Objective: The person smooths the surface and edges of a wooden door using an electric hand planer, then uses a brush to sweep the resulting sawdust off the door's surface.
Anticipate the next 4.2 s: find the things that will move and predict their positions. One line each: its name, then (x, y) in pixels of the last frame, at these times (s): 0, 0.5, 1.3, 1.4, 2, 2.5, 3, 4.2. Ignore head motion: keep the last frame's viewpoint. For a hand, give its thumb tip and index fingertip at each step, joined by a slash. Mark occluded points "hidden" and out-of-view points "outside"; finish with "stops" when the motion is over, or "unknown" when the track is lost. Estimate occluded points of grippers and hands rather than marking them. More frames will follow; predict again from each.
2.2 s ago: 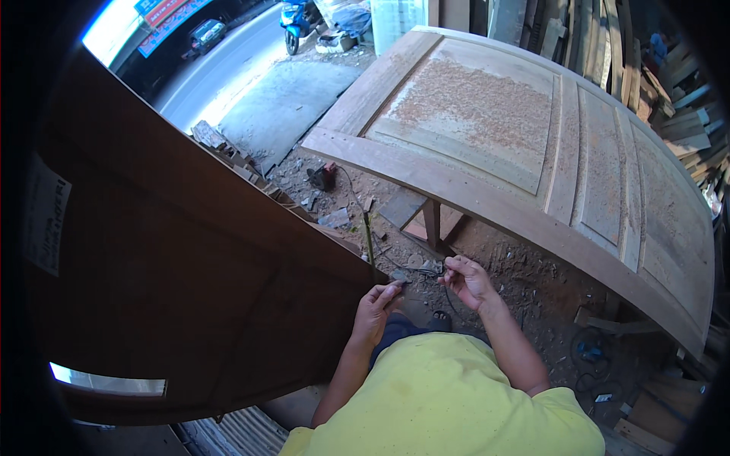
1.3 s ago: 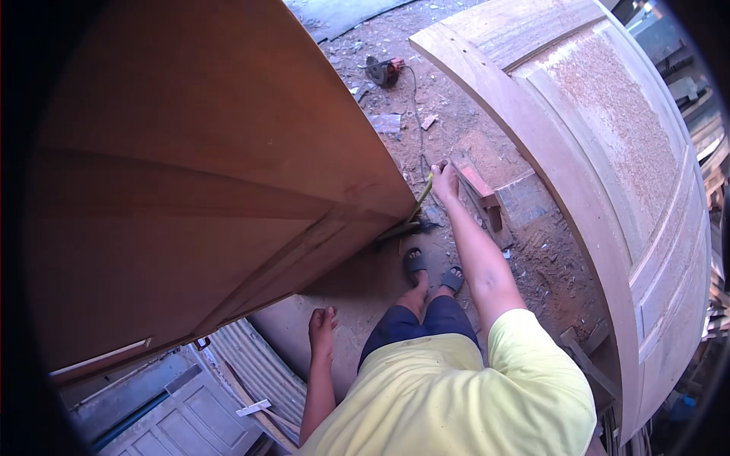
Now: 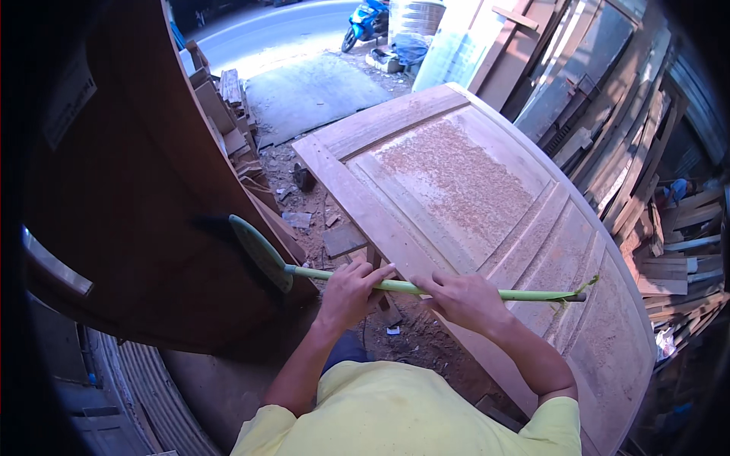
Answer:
green broom with black bristles: (394, 285) (385, 107) (552, 88) (507, 81) (503, 62) (491, 112) (428, 122) (653, 174)
left hand: (382, 292)/(392, 264) (276, 242)/(271, 229) (300, 350)/(298, 348) (306, 344)/(304, 345) (307, 337)/(306, 338) (314, 329)/(313, 330) stops
right hand: (428, 301)/(421, 281) (460, 130)/(448, 116) (569, 93)/(565, 91) (529, 88)/(523, 85) (523, 67)/(519, 65) (519, 110)/(513, 109) (472, 125)/(457, 120) (633, 178)/(634, 181)

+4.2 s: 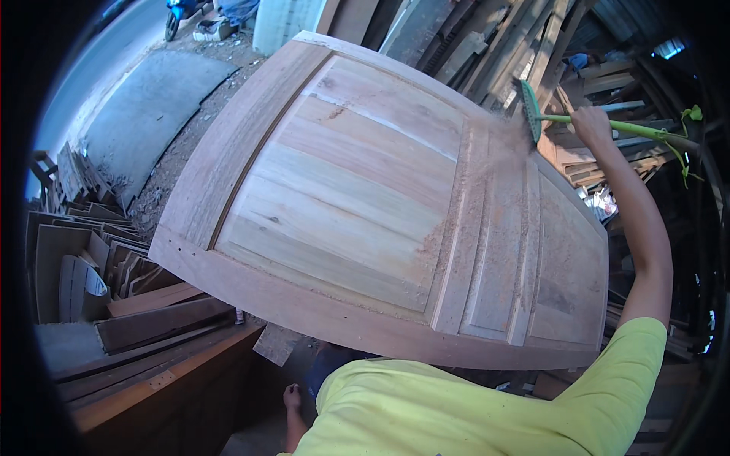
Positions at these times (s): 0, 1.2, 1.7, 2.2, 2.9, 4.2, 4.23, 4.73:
green broom with black bristles: (605, 123) (248, 165) (443, 1) (441, 272) (509, 154) (565, 121) (565, 112) (475, 181)
left hand: (297, 380)/(296, 380) (295, 390)/(296, 390) (292, 390)/(291, 388) (297, 378)/(298, 377) (362, 420)/(360, 420) (369, 418)/(364, 417) (369, 416)/(365, 414) (368, 423)/(364, 421)
right hand: (576, 123)/(576, 124) (314, 129)/(282, 133) (430, 3)/(425, 2) (481, 249)/(461, 244) (553, 169)/(543, 155) (576, 130)/(568, 126) (581, 118)/(575, 115) (498, 165)/(481, 167)

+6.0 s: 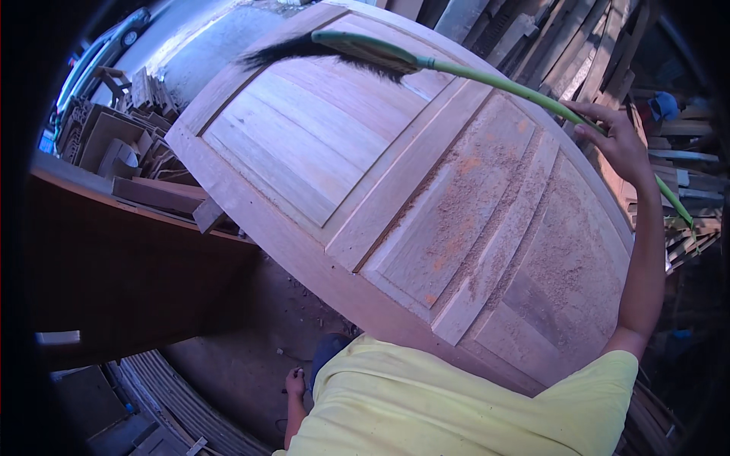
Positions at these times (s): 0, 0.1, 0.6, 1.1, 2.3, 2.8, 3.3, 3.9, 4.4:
green broom with black bristles: (496, 81) (465, 164) (585, 190) (509, 242) (636, 102) (547, 249) (574, 206) (610, 132) (608, 162)
left hand: (300, 368)/(299, 365) (299, 364)/(298, 362) (308, 373)/(307, 370) (330, 392)/(330, 390) (342, 388)/(339, 385) (340, 395)/(339, 393) (348, 401)/(346, 401) (343, 398)/(340, 395) (338, 399)/(337, 397)
right hand: (576, 128)/(565, 101) (568, 193)/(553, 165) (623, 217)/(620, 201) (553, 242)/(537, 231) (649, 111)/(647, 109) (598, 237)/(581, 231) (629, 215)/(616, 203) (637, 157)/(625, 139) (633, 171)/(621, 161)

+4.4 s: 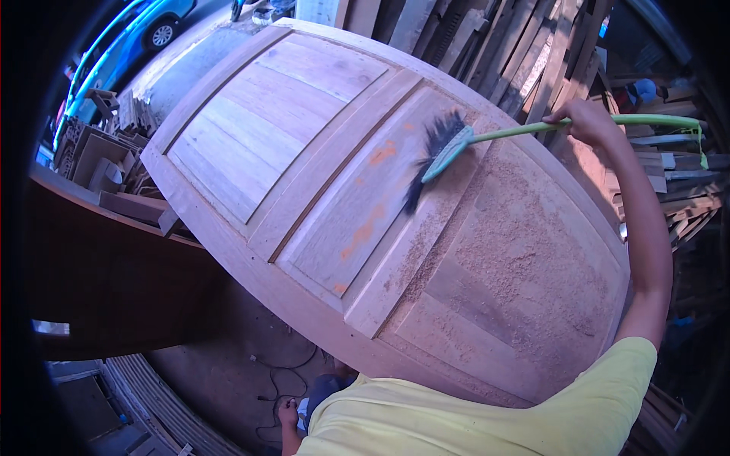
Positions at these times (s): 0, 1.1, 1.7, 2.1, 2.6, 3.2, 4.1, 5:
green broom with black bristles: (536, 128) (482, 307) (568, 198) (559, 180) (462, 158) (567, 190) (466, 287) (466, 287)
left hand: (294, 400)/(293, 398) (291, 374)/(292, 372) (283, 383)/(284, 383) (278, 364)/(278, 361) (283, 388)/(279, 386) (260, 344)/(259, 341) (227, 297)/(228, 293) (246, 335)/(249, 327)
right hand: (570, 131)/(553, 123) (540, 317)/(532, 305) (612, 235)/(610, 219) (580, 183)/(580, 181) (533, 197)/(522, 177) (571, 222)/(580, 207) (455, 357)/(484, 350) outside/(249, 454)

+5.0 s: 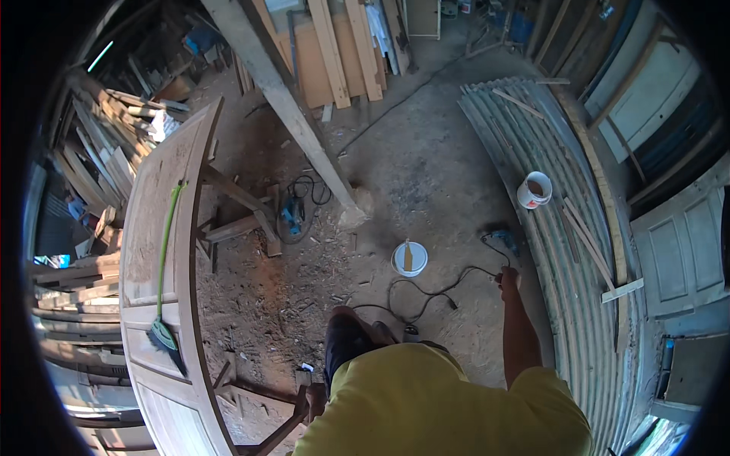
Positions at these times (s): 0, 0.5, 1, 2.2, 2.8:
left hand: (330, 379)/(327, 380) (339, 322)/(332, 327) (449, 138)/(443, 144) (400, 18)/(408, 26) (427, 4)/(430, 13)
right hand: (500, 267)/(498, 269) (446, 294)/(446, 293) (571, 274)/(568, 276) (411, 23)/(410, 23) (431, 11)/(432, 10)

